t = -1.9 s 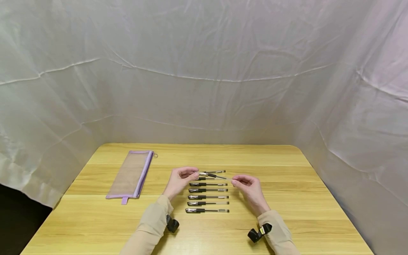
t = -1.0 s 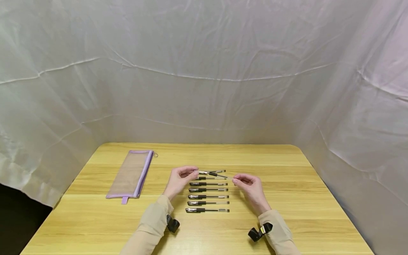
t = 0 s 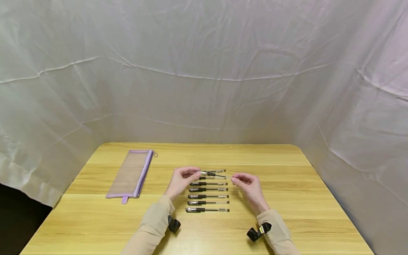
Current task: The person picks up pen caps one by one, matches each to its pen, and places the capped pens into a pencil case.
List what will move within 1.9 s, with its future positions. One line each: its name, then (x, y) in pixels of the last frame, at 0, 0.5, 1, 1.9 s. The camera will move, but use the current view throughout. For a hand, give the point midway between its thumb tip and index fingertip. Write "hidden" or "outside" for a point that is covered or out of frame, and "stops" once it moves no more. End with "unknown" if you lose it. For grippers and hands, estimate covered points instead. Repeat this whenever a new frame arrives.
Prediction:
black gel pen: (217, 176) (216, 176) (213, 176) (210, 168)
left hand: (202, 172) (203, 175) (202, 175) (194, 166)
right hand: (233, 179) (233, 178) (232, 178) (228, 168)

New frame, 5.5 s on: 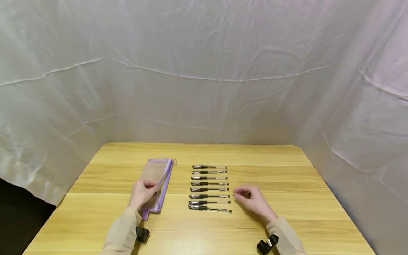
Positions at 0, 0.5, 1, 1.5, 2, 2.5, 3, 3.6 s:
purple mesh pencil case: (154, 186) (160, 191) (162, 193) stops
black gel pen: (210, 209) (210, 209) (210, 209) (209, 210) (210, 205) (210, 198) (216, 191) (218, 192)
left hand: (161, 187) (166, 192) (168, 194) stops
right hand: (235, 195) (228, 211) (225, 212) (224, 213) (225, 211) (223, 210) (221, 205) (215, 203)

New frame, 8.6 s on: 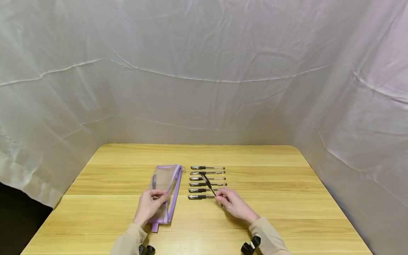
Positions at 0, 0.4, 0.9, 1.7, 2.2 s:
black gel pen: (212, 190) (213, 188) (215, 189) (203, 189) (194, 189)
right hand: (217, 199) (216, 199) (214, 194) (203, 192) (194, 192)

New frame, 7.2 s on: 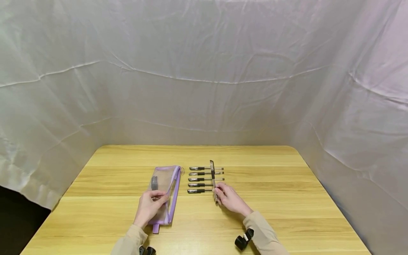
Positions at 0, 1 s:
black gel pen: (214, 183) (202, 187)
right hand: (215, 191) (201, 191)

